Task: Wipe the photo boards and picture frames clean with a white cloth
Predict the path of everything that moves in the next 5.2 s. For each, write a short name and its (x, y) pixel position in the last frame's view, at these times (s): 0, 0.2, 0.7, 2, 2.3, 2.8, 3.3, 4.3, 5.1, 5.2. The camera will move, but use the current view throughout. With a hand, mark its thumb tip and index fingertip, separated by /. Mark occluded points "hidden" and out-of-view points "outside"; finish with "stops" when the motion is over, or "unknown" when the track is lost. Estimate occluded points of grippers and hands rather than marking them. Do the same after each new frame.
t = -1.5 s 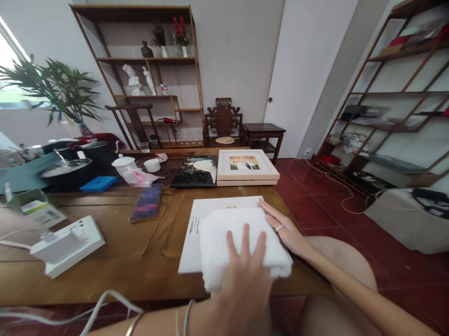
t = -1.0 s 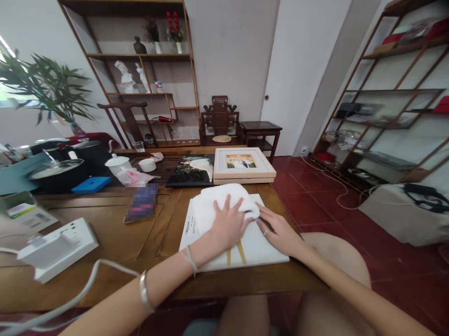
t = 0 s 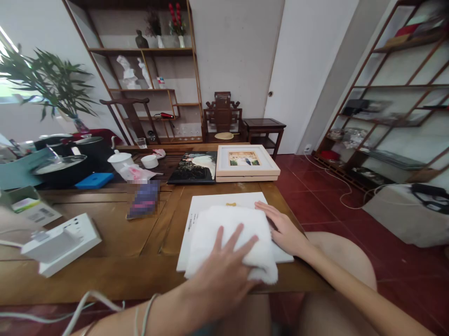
white folded cloth: (232, 243) (228, 212) (234, 252) (196, 227) (201, 199) (210, 250) (205, 202) (201, 205) (225, 234) (228, 225)
left hand: (258, 283)/(256, 272) (251, 234)/(250, 230) (267, 291)/(261, 278) (221, 248)/(224, 242) (225, 209)/(226, 206) (237, 276)/(239, 268) (231, 210)/(232, 204) (226, 219)/(227, 212) (258, 248)/(255, 242) (258, 237)/(254, 230)

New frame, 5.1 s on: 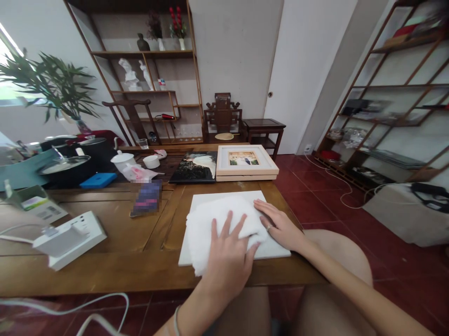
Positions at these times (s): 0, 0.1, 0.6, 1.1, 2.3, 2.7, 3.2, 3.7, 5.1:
white folded cloth: (224, 231) (227, 222) (213, 206) (217, 207) (228, 210) (196, 203) (204, 243) (231, 206) (171, 225)
white photo board with couple close-up: (233, 227) (233, 227) (233, 227) (233, 227) (233, 227) (233, 227) (233, 227) (233, 227) (256, 266)
left hand: (256, 243)/(254, 238) (256, 233)/(253, 227) (241, 220)/(239, 215) (241, 221)/(241, 216) (254, 228)/(252, 222) (220, 212)/(219, 210) (234, 258)/(237, 252) (260, 222)/(256, 216) (180, 234)/(190, 230)
right hand: (261, 218)/(251, 204) (260, 218)/(251, 205) (260, 217)/(251, 205) (260, 217)/(251, 205) (263, 213)/(257, 198) (261, 217)/(252, 207) (261, 218)/(252, 207) (267, 212)/(258, 198) (272, 292)/(257, 285)

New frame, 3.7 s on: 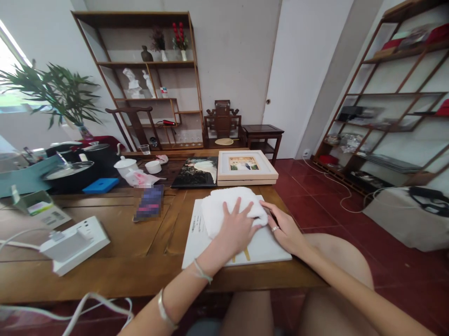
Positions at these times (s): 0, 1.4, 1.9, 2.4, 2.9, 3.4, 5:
white folded cloth: (233, 210) (175, 230) (190, 241) (194, 235) stops
white photo board with couple close-up: (235, 231) (258, 269) (230, 244) (203, 219) (167, 232) (167, 231) (190, 170)
left hand: (261, 226)/(257, 221) (184, 238)/(194, 234) (204, 272)/(216, 269) (213, 249)/(221, 213) (171, 248)/(178, 226) (169, 247)/(177, 228) (184, 167)/(187, 168)
right hand: (267, 216)/(259, 203) (275, 295)/(259, 288) unknown

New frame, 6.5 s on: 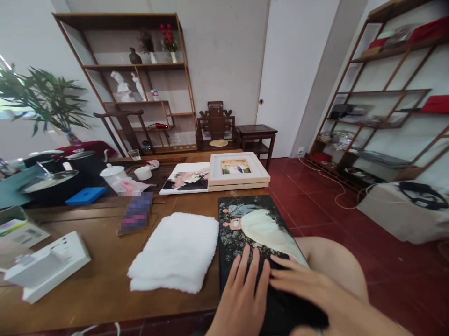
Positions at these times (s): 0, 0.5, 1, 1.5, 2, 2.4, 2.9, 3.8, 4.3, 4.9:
white folded cloth: (177, 250) (176, 249) (169, 239) (187, 251) (173, 230) (187, 214) (209, 223) (178, 222) stops
dark wedding photo board: (261, 254) (258, 262) (264, 264) (239, 253) (218, 243) (220, 245) (220, 245) (220, 240) stops
left hand: (259, 289)/(268, 263) (192, 294)/(205, 276) (177, 262)/(185, 260) (196, 270)/(212, 266) (191, 242)/(199, 240) (195, 221)/(209, 214) (209, 232)/(223, 225) (179, 240)/(193, 243) (180, 238)/(191, 241) (184, 233)/(193, 237)
right hand: (289, 313)/(268, 280) (268, 215)/(272, 206) (292, 231)/(302, 232) (290, 251)/(290, 234) (257, 237)/(258, 215) (253, 243)/(248, 222) (253, 244)/(248, 223) (252, 234)/(246, 221) (251, 238)/(245, 221) (250, 232)/(243, 211)

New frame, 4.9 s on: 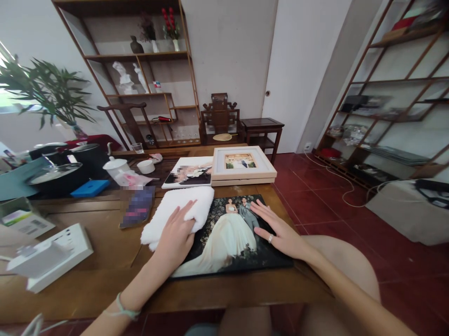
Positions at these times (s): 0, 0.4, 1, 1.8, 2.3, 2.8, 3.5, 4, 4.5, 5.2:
white folded cloth: (178, 215) (179, 215) (170, 200) (184, 264) (174, 218) (185, 247) (203, 269) (187, 209) (218, 253) (227, 260)
left hand: (186, 229)/(194, 233) (190, 229)/(200, 227) (177, 216)/(193, 213) (202, 286)/(213, 290) (190, 228)/(196, 228) (206, 262)/(213, 262) (224, 292)/(221, 304) (203, 220)/(207, 218) (242, 282)/(243, 282) (258, 281)/(254, 274)

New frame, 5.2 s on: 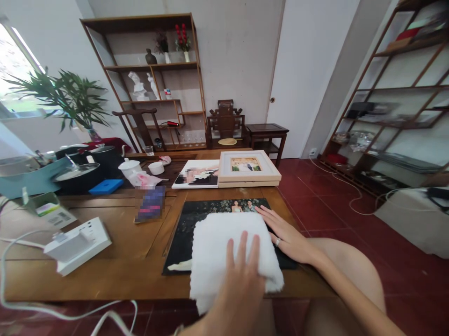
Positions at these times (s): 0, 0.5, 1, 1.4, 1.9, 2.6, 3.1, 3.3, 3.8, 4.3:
white folded cloth: (234, 256) (194, 217) (184, 261) (177, 217) (202, 279) (196, 211) (219, 235) (220, 207) (235, 253) (233, 221)
left hand: (264, 277)/(260, 271) (210, 235)/(215, 235) (197, 282)/(215, 273) (199, 220)/(201, 220) (219, 296)/(233, 290) (212, 226)/(216, 224) (239, 254)/(242, 253) (238, 219)/(241, 216) (264, 277)/(263, 272) (254, 237)/(254, 235)

